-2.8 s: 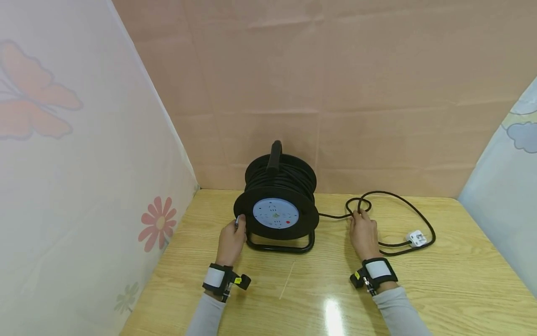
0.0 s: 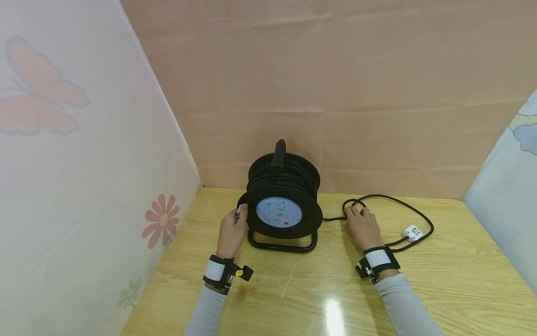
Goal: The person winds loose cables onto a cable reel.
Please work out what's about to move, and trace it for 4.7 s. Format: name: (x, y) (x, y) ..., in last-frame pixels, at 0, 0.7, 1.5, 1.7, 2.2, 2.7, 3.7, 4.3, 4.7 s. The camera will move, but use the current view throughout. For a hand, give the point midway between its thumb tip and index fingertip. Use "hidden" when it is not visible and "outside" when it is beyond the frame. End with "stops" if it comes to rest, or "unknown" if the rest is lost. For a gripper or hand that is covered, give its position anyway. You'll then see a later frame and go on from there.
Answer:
black power cable with white plug: (365, 204) (369, 201) (369, 196) (369, 196) (371, 197) (372, 198) (377, 202) stops
left hand: (249, 215) (249, 214) (252, 210) (253, 208) (255, 207) (254, 208) (260, 202) (268, 199) (272, 198)
right hand: (351, 218) (356, 210) (358, 207) (358, 208) (356, 211) (354, 212) (361, 205) stops

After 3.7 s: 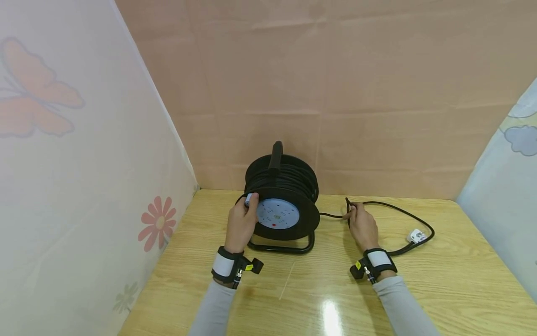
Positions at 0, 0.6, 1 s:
left hand: (258, 204) (265, 201) (270, 200)

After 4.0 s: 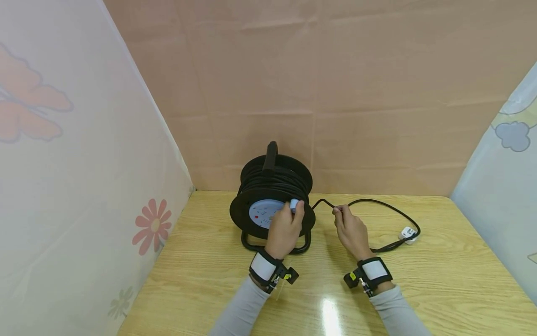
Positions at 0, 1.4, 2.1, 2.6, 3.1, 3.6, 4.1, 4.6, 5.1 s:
black power cable with white plug: (370, 200) (367, 200) (366, 199) (366, 199) (363, 199) (362, 199) (358, 200) stops
left hand: (305, 211) (317, 223) (319, 227) (319, 231) (318, 233) (317, 236) (314, 241) (311, 243) (309, 245)
right hand: (340, 212) (331, 217) (326, 220) (325, 222) (325, 223) (326, 226) (327, 228) (330, 232) (334, 233)

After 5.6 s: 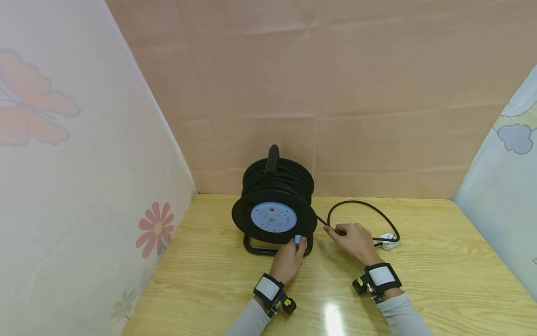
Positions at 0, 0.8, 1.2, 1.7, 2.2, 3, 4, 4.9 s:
black power cable with white plug: (355, 202) (353, 202) (352, 202) (349, 201) (347, 201) (346, 201) stops
left hand: (308, 248) (304, 250) (300, 251) (294, 252) (289, 252) (285, 252) (274, 251) (264, 247)
right hand: (339, 238) (343, 232) (347, 235) (346, 231) (348, 231) (347, 227) stops

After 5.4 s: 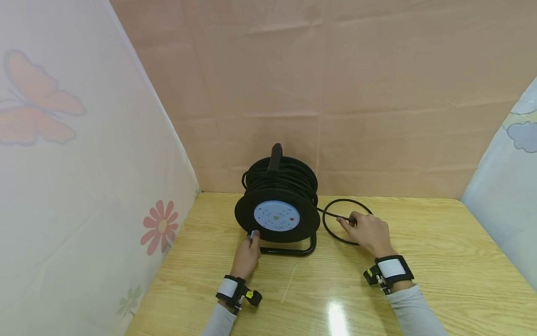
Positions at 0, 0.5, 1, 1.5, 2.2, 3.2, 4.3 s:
black power cable with white plug: (346, 200) (345, 199) (343, 199) (342, 199) (342, 199) (339, 199) (337, 217)
left hand: (261, 243) (256, 240) (251, 234) (247, 229) (246, 223) (251, 214) (271, 204)
right hand: (351, 227) (351, 229) (350, 232) (350, 238) (355, 244) stops

